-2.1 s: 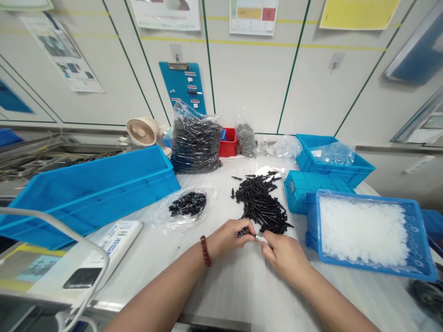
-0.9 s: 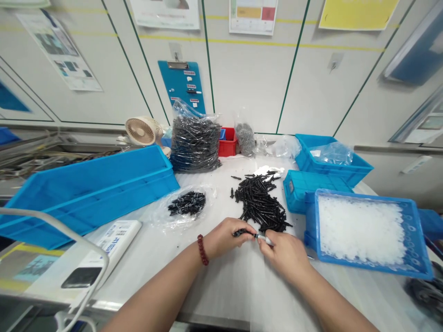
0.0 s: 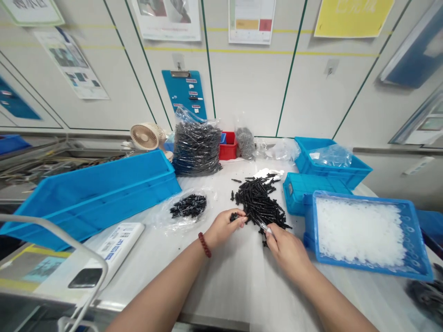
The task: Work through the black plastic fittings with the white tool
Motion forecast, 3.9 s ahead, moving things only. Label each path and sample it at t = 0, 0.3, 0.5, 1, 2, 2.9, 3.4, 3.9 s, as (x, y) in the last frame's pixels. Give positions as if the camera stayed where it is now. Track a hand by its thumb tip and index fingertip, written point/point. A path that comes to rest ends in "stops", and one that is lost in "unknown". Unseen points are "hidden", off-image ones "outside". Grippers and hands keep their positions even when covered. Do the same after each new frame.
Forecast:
white hand tool: (267, 230) (265, 231) (263, 236) (260, 240) (259, 242) (269, 240) (267, 232) (263, 229)
bunch of black plastic fittings: (235, 217) (237, 222) (239, 227) (238, 229) (239, 233) (225, 211) (198, 196) hidden
left hand: (245, 217)/(246, 219) (247, 226)/(248, 224) (246, 231)/(248, 232) (248, 239)/(248, 236) (251, 238)/(254, 238) (234, 213)/(237, 211) (204, 198)/(206, 190) (242, 219)/(244, 217)
right hand: (268, 232)/(268, 238) (267, 235)/(267, 242) (266, 238)/(265, 245) (265, 244)/(265, 250) (264, 246)/(260, 248) (265, 239)/(271, 247) (270, 236)/(266, 236) (266, 234)/(260, 224)

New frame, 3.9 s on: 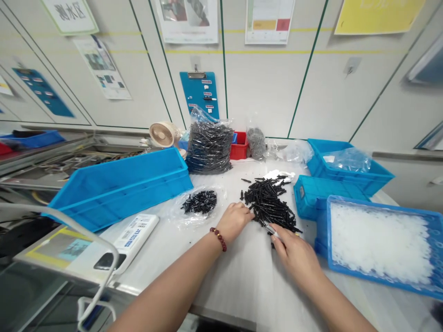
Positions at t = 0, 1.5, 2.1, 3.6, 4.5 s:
white hand tool: (272, 231) (269, 239) (274, 244) (273, 234) (271, 245)
bunch of black plastic fittings: hidden (255, 232) (259, 236) (246, 222) (253, 236)
left hand: (251, 219)/(253, 217) (262, 234)/(263, 235) (264, 239)/(263, 240) (257, 224)/(255, 225) (261, 242)/(261, 241)
right hand: (276, 236)/(269, 225) (273, 244)/(271, 249) (269, 243)/(278, 254) (277, 238)/(276, 245) (268, 244)/(276, 256)

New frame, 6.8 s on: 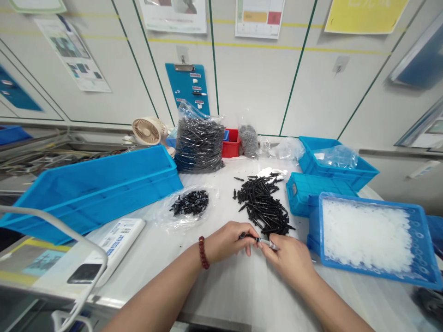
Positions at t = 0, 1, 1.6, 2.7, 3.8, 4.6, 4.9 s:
white hand tool: (268, 243) (261, 239) (255, 239) (266, 234) (271, 239) (266, 243) (267, 243)
bunch of black plastic fittings: (245, 236) (245, 229) (240, 219) (239, 208) (241, 220) (246, 237) (246, 237)
left hand: (256, 240)/(257, 242) (260, 233)/(255, 235) (247, 224)/(242, 228) (239, 208)/(240, 208) (248, 217)/(250, 221) (257, 241)/(257, 242) (258, 242)/(260, 240)
right hand: (262, 242)/(273, 252) (264, 243)/(258, 237) (258, 243)/(268, 251) (271, 238)/(261, 222) (269, 239)/(274, 250) (267, 244)/(270, 251) (265, 244)/(271, 252)

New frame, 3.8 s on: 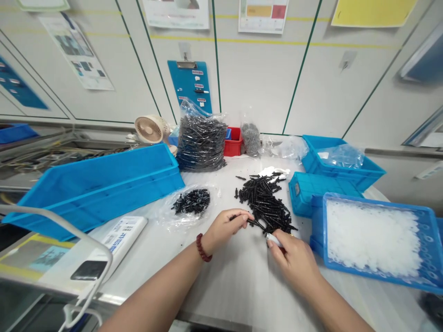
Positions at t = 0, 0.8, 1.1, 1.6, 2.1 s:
bunch of black plastic fittings: (242, 219) (247, 238) stops
left hand: (250, 217)/(252, 221) (259, 242)/(259, 242) (259, 242)/(262, 240) stops

